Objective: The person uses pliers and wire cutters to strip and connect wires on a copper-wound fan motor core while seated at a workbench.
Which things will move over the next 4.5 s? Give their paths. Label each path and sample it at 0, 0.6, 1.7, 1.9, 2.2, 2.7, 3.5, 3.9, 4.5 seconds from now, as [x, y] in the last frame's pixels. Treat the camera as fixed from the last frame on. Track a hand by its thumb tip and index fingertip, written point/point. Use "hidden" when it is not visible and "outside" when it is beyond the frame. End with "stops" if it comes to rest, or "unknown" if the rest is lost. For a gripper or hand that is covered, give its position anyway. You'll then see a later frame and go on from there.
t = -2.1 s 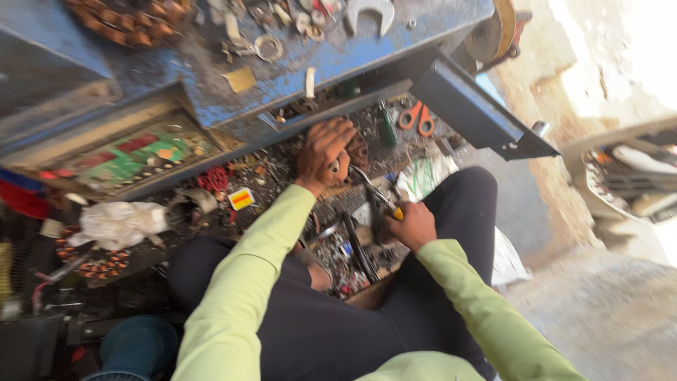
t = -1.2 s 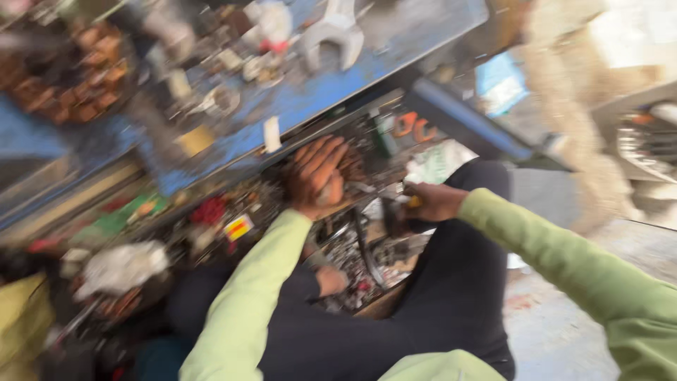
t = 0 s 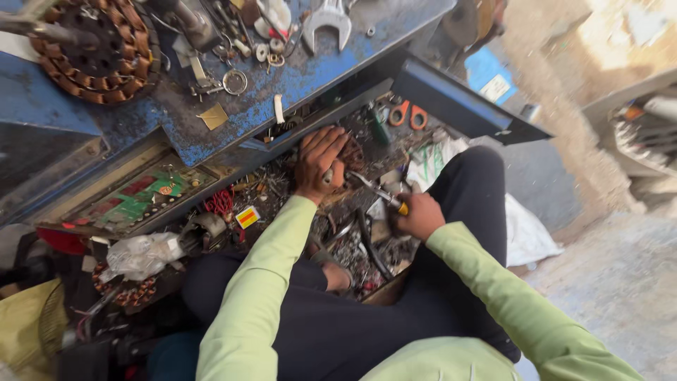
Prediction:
red and yellow handled cutters: [389, 199] [389, 195] [375, 203] [380, 198] [383, 204] [387, 198] [400, 219] [392, 200] [394, 194]
rusty fan motor stator with shaft: [334, 162] [334, 162] [334, 162] [334, 162] [334, 162] [334, 162] [330, 173] [326, 176] [320, 172]
right hand: [395, 211]/[399, 195] [400, 212]/[402, 204] [374, 219]/[387, 205] [384, 212]/[393, 202] [383, 217]/[396, 206] [381, 213]/[388, 199] [395, 236]/[414, 232] [393, 213]/[403, 218] [396, 212]/[418, 210]

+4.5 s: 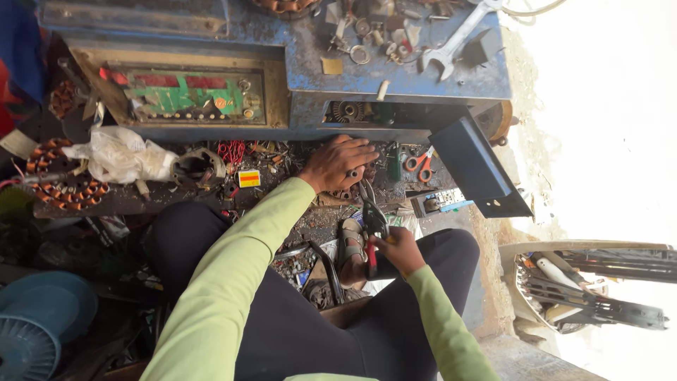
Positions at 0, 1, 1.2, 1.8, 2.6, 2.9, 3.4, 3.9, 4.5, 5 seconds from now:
red and yellow handled cutters: [376, 223] [367, 225] [367, 224] [364, 216] [347, 237] [343, 236] [345, 228] [347, 229] [353, 238] [371, 240]
left hand: [361, 167]/[377, 154] [357, 181]/[368, 161] [353, 180]/[368, 162] [349, 168]/[365, 154] [335, 171]/[351, 159] [340, 171]/[359, 159] [339, 168]/[354, 156] [338, 168]/[354, 156] [346, 166]/[362, 157] [356, 173]/[365, 153]
right hand: [370, 239]/[388, 246] [367, 233]/[375, 233] [363, 229]/[375, 224] [362, 235]/[372, 215] [343, 249]/[353, 253] [341, 247]/[351, 240] [344, 246]/[352, 248] [346, 251]/[346, 244] [354, 250]/[362, 239] [365, 252]/[367, 260]

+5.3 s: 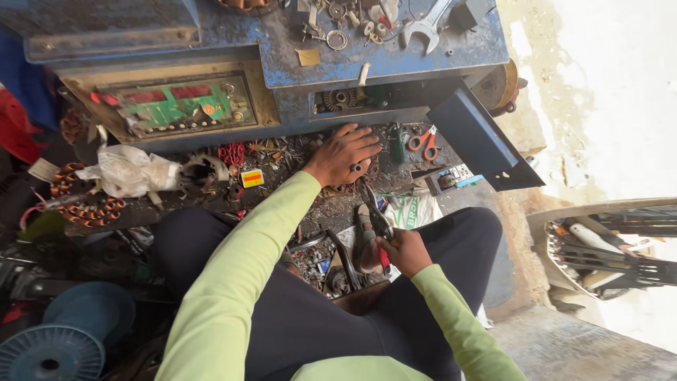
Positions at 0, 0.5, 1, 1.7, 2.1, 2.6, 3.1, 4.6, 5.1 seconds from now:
red and yellow handled cutters: [382, 225] [382, 207] [381, 230] [385, 210] [378, 203] [382, 213] [376, 216] [364, 216] [373, 218]
left hand: [367, 163]/[379, 148] [360, 161]/[371, 146] [364, 182]/[378, 142] [368, 158]/[373, 145] [364, 162]/[372, 151] [357, 153]/[368, 144] [351, 159]/[365, 147] [359, 151]/[375, 142] [347, 157]/[364, 147]
right hand: [378, 240]/[392, 244] [379, 218]/[389, 215] [383, 245]/[383, 248] [387, 222]/[399, 225] [380, 212]/[390, 211] [389, 233]/[390, 217] [373, 230]/[376, 230] [362, 227]/[373, 219] [373, 234]/[379, 225]

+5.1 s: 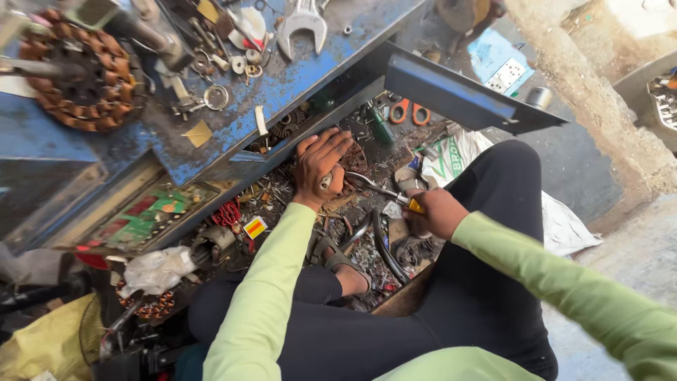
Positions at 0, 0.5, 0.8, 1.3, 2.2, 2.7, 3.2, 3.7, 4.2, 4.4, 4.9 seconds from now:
red and yellow handled cutters: [400, 198] [392, 190] [392, 195] [383, 200] [363, 185] [373, 192] [391, 194] [385, 197] [395, 199] [389, 198] [388, 187]
left hand: [335, 161]/[348, 139] [336, 165]/[351, 143] [335, 166]/[351, 145] [339, 166]/[356, 145] [306, 162]/[320, 141] [314, 165]/[327, 143] [331, 165]/[347, 142] [336, 159]/[348, 138] [337, 156]/[349, 133] stops
right hand: [407, 215]/[410, 201] [397, 219]/[396, 201] [400, 234]/[401, 226] [378, 223]/[388, 209] [382, 217]/[376, 203] [381, 208]/[376, 175] [401, 227]/[399, 215] [390, 221]/[399, 211] [394, 210]/[412, 201] [394, 210]/[406, 201] [387, 201]/[389, 176]

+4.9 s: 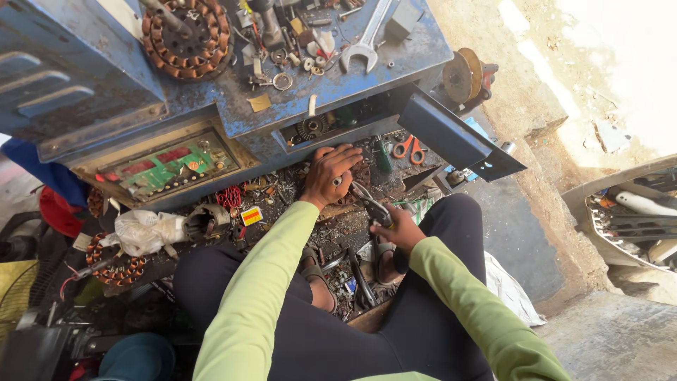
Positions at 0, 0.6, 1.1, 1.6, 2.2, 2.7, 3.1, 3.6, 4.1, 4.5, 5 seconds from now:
red and yellow handled cutters: [379, 213] [378, 225] [359, 246] [300, 231] [198, 204] stops
rusty fan motor stator with shaft: [341, 174] [341, 174] [341, 174] [341, 174] [341, 174] [341, 174] [341, 174] [341, 174] [341, 174] [341, 174] [360, 168]
empty blue plastic spool: [135, 361] [135, 361] [135, 361] [135, 361] [135, 361] [135, 361] outside outside outside [49, 374] [241, 302]
left hand: [346, 173]/[359, 159] [341, 209]/[330, 175] [320, 221]/[319, 203] [270, 233]/[293, 199] [317, 231]/[331, 200] [224, 332]/[218, 295] outside/[148, 366] outside [57, 333]/[64, 348] [74, 336]/[78, 350] [180, 360]/[178, 360]
right hand: [372, 230]/[377, 212] [388, 237]/[392, 243] [399, 246]/[397, 244] [333, 123]/[335, 94] [343, 211]/[349, 179] [363, 171]/[365, 147] [364, 160]/[366, 143] [366, 199]/[363, 189] [383, 192]/[384, 185] [384, 197]/[382, 184] [367, 180]/[371, 151]

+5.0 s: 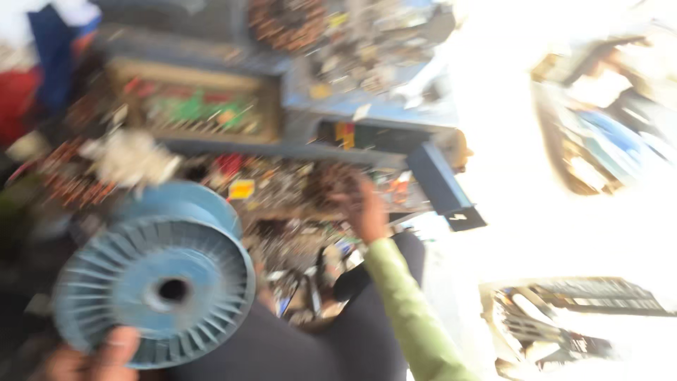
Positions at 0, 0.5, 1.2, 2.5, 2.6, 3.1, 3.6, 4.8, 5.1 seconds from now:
rusty fan motor stator with shaft: [338, 185] [358, 205] [325, 313] [338, 332] [329, 322] [345, 324] [339, 321] [309, 172] [312, 174]
empty blue plastic spool: [164, 275] [306, 287] [316, 321] [327, 315] [328, 319] [333, 313] [328, 314] [305, 181] [308, 185]
left hand: [61, 317]/[56, 317] [282, 301]/[286, 295] [304, 340]/[309, 334] [302, 328]/[309, 325] [304, 332]/[312, 314] [305, 319]/[314, 324] [307, 316]/[312, 323] [270, 165]/[279, 175] [264, 165]/[268, 169]
right hand: [340, 199]/[352, 176] [368, 217]/[373, 209] [340, 326]/[341, 310] [355, 331]/[337, 323] [349, 336]/[334, 328] [417, 342]/[399, 323] [362, 296]/[350, 280] [351, 156]/[338, 144] [364, 227]/[355, 233]

